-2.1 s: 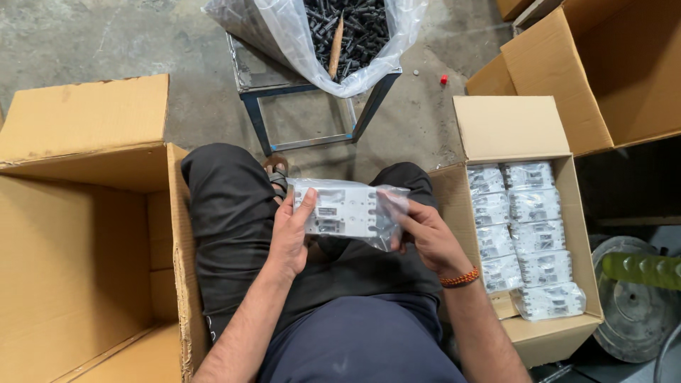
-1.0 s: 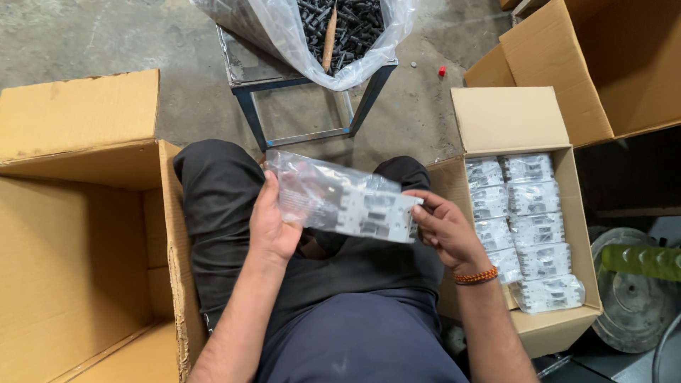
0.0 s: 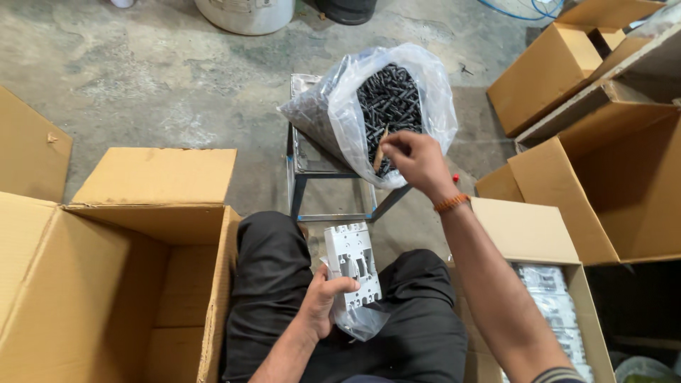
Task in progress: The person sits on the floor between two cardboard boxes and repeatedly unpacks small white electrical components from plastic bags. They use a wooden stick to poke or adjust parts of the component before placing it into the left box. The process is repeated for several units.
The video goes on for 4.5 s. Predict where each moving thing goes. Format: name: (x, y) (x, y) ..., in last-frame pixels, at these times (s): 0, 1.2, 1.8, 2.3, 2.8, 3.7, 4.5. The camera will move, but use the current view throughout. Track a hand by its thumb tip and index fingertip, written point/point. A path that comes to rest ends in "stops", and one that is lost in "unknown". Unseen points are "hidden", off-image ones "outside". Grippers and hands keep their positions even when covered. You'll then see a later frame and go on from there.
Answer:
white electrical component: (353, 264) (349, 257) (348, 258) (338, 252) (338, 247) (346, 256) (345, 257)
small clear plastic bag: (359, 317) (356, 305) (354, 308) (353, 302) (353, 298) (354, 304) (356, 306)
pointed wooden stick tool: (380, 152) (380, 152) (380, 152) (378, 140) (420, 227) (403, 270) (398, 271)
small black plastic pin: hidden (368, 269) (366, 273) (357, 261) (355, 258) (364, 270) (362, 271)
left hand: (354, 286)/(357, 263) (351, 281)/(361, 259) (350, 283)/(354, 259) (340, 271)/(341, 248) (339, 269)/(348, 245) (348, 280)/(352, 260) (346, 279)/(353, 261)
right hand: (384, 149)/(384, 143) (382, 273)/(379, 263) (377, 274)/(378, 270) (373, 156)/(382, 156) (435, 219)/(432, 216) (403, 273)/(414, 260) (407, 276)/(404, 263)

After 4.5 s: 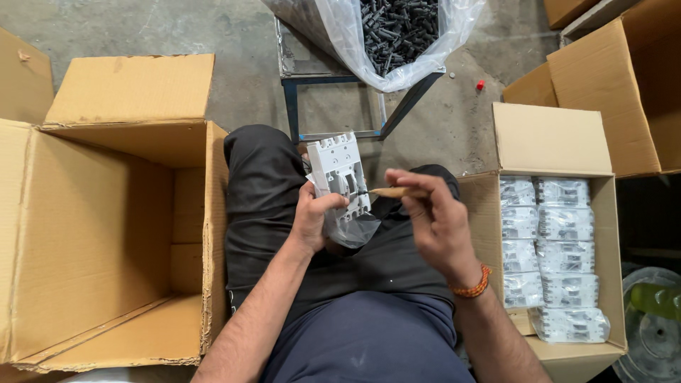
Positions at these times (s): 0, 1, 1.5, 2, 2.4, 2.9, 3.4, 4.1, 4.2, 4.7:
white electrical component: (340, 178) (339, 172) (347, 182) (382, 217) (440, 220) (410, 245) (434, 225) (427, 237) (442, 235) (409, 229)
small clear plastic bag: (352, 228) (355, 224) (353, 236) (358, 251) (349, 207) (370, 211) (396, 207) (380, 192) (375, 191) (365, 169)
pointed wooden stick tool: (398, 191) (416, 179) (386, 21) stops
left hand: (341, 201)/(349, 183) (337, 200)/(353, 171) (346, 203)/(351, 180) (375, 248)/(384, 192) (320, 203)/(327, 153) (338, 184)/(337, 170) (353, 181)/(329, 164) (359, 185)/(359, 179) (358, 184)/(357, 178) (376, 188)/(373, 187)
right hand: (405, 194)/(401, 180) (424, 172)/(431, 172) (390, 72)/(402, 45) (395, 229)/(374, 181) (453, 235)/(458, 206) (415, 254)/(403, 208) (437, 236)/(435, 222) (431, 244)/(438, 207) (453, 235)/(466, 195) (430, 256)/(432, 219)

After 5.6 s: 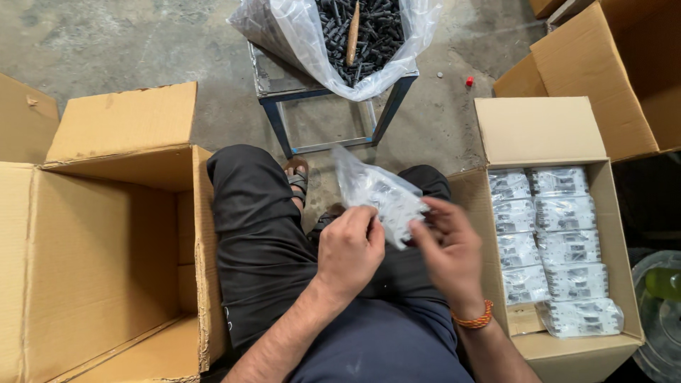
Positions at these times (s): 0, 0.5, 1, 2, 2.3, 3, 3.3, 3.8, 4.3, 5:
white electrical component: (392, 209) (386, 222) (382, 224) (523, 262) (525, 316) (517, 324) stops
small clear plastic bag: (372, 194) (389, 212) (375, 211) (516, 261) (525, 316) (517, 324) stops
cardboard box of packed components: (547, 250) (547, 250) (547, 250) (547, 250) (547, 250) (547, 250) (547, 250) (555, 213) (566, 152) (543, 185)
left hand: (376, 218)/(373, 212) (372, 212)/(372, 215) (391, 221)/(390, 220) (364, 248)/(360, 218) (358, 244)/(354, 221) (227, 277)/(191, 254) (304, 223)/(286, 197) (458, 129)/(437, 132) (478, 97)/(485, 123) (489, 146)/(462, 136)
right hand: (414, 227)/(422, 203) (419, 226)/(435, 196) (396, 234)/(391, 218) (559, 273)/(568, 250) (554, 312)/(563, 300) (508, 306)/(524, 311) (476, 268)/(499, 268) (480, 251)/(497, 253) (468, 217)/(483, 226) (554, 326)/(516, 323)

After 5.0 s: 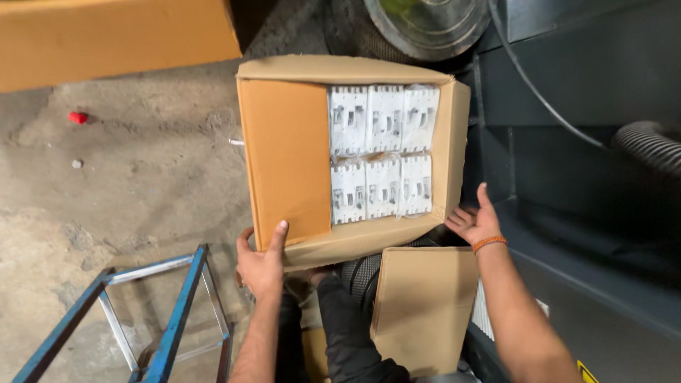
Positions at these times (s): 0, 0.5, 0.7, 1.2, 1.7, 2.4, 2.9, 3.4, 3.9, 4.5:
cardboard box of packed components: (351, 160) (314, 145) (308, 145) (309, 125) (339, 129) (300, 140) (304, 140) (320, 141) (322, 141) (334, 187)
left hand: (286, 227)/(252, 232) (261, 203)/(233, 211) (259, 203)/(228, 207) (239, 170)/(218, 181) (243, 190)/(221, 187) (224, 165)/(191, 164) (221, 173)/(202, 185) (219, 192)/(200, 196) (227, 158)/(210, 178) (238, 144)/(215, 168)
right hand: (480, 186)/(461, 207) (394, 218)/(406, 188) (397, 187)/(407, 168) (373, 167)/(377, 153) (441, 203)/(416, 185) (387, 174)/(398, 176) (393, 87)/(384, 88) (436, 157)/(424, 136) (387, 131)/(406, 94) (409, 178)/(437, 141)

